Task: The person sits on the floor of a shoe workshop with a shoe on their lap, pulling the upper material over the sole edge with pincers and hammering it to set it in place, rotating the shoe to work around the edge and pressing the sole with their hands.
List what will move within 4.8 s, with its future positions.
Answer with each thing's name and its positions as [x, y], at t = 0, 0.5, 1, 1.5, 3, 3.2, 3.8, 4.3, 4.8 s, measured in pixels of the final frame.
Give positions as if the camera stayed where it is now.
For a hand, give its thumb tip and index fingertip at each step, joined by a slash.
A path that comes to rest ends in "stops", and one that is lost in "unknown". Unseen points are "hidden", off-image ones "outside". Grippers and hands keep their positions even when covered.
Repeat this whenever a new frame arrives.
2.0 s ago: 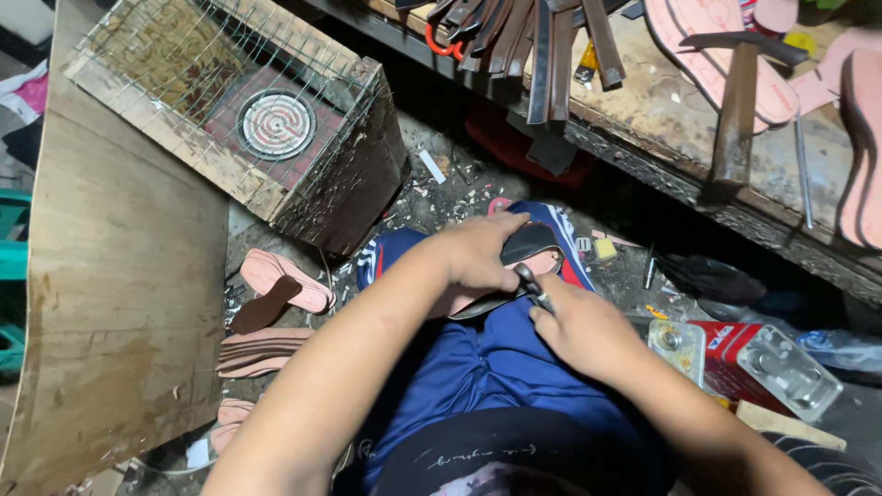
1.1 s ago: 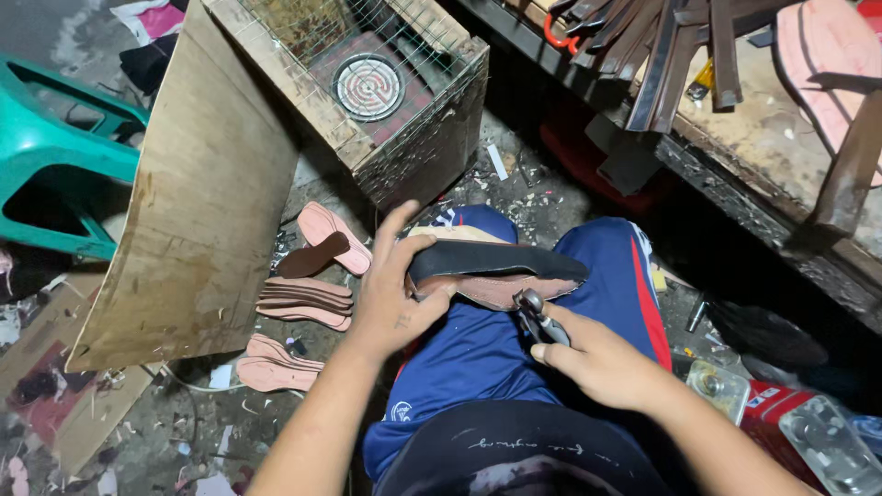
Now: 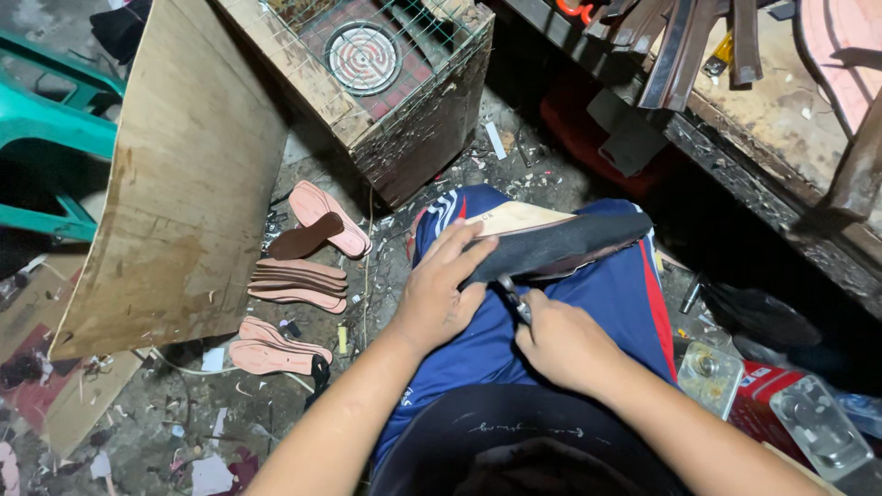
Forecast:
black shoe with pink sole: [549, 244] [550, 231] [551, 239] [552, 232] [563, 230] [558, 231] [573, 229] [579, 212] [577, 226]
metal pincers with grey handles: [521, 306] [539, 287] [557, 294] [552, 287] [643, 185] [617, 308] [614, 271] [616, 292] [623, 270]
left hand: [476, 285]/[491, 238] [501, 262]/[518, 219] [505, 274]/[522, 228] [530, 257]/[541, 203] [569, 234]/[564, 195] [567, 248]/[569, 189] [574, 262]/[576, 193] [575, 243]/[614, 184] [571, 261]/[605, 201]
right hand: [520, 327]/[532, 312] [560, 304]/[561, 283] [566, 312]/[579, 301] [570, 308]/[576, 293] [612, 207]/[626, 176] [603, 284]/[587, 262] [592, 284]/[615, 247] [593, 272]/[577, 259] [606, 282]/[607, 271]

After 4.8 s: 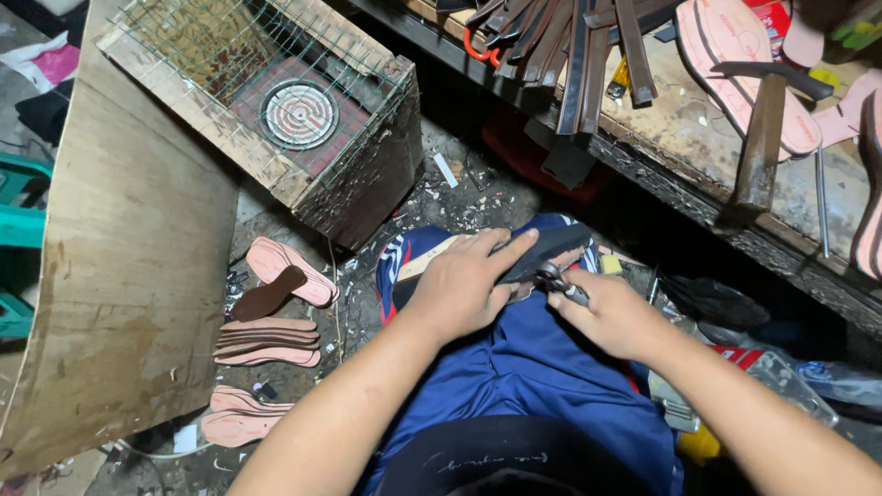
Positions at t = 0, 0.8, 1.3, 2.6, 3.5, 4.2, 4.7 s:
metal pincers with grey handles: [568, 289] [557, 283] [559, 296] [576, 328] [557, 331] [522, 310] [529, 311]
left hand: [514, 291]/[533, 232] [515, 283]/[517, 215] [524, 262]/[535, 218] [535, 278]/[536, 230] [550, 262]/[517, 250] [473, 305]/[482, 250] [489, 301]/[492, 247]
right hand: [554, 303]/[554, 292] [559, 292]/[570, 270] [562, 314]/[574, 285] [560, 327]/[543, 314] [554, 350]/[550, 304] [533, 327]/[540, 301] [544, 328]/[552, 319]

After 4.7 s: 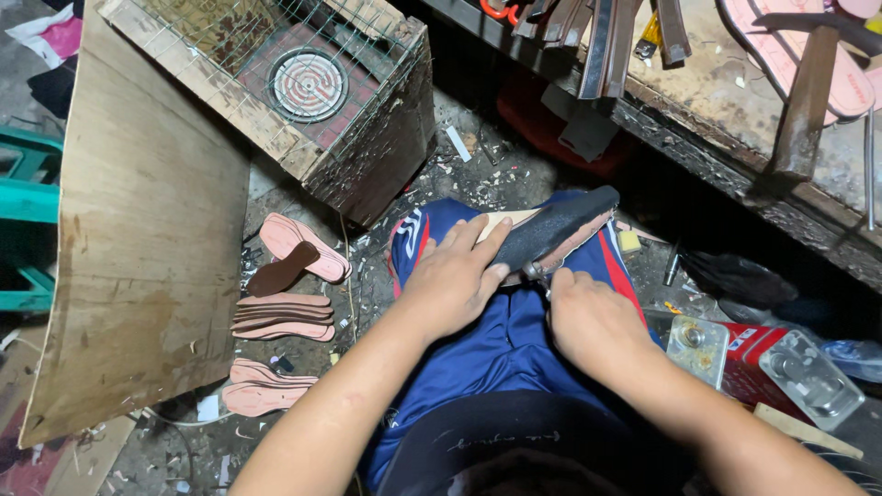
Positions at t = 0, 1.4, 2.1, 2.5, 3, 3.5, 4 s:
metal pincers with grey handles: [546, 287] [569, 282] [574, 267] [590, 359] [613, 364] stops
wooden-handled hammer: [805, 92] [805, 92] [805, 92] [805, 92] [840, 80] [678, 255] [604, 249]
left hand: [505, 275]/[508, 219] [533, 265]/[518, 211] [549, 251]/[524, 212] [558, 248]/[529, 210] [528, 274]/[541, 219] [525, 270]/[548, 218] [507, 271]/[513, 220]
right hand: [561, 304]/[570, 294] [593, 290]/[596, 285] [602, 282]/[606, 273] [606, 347]/[617, 293] [796, 118]/[831, 120] [633, 268]/[646, 265] [585, 277]/[604, 242]

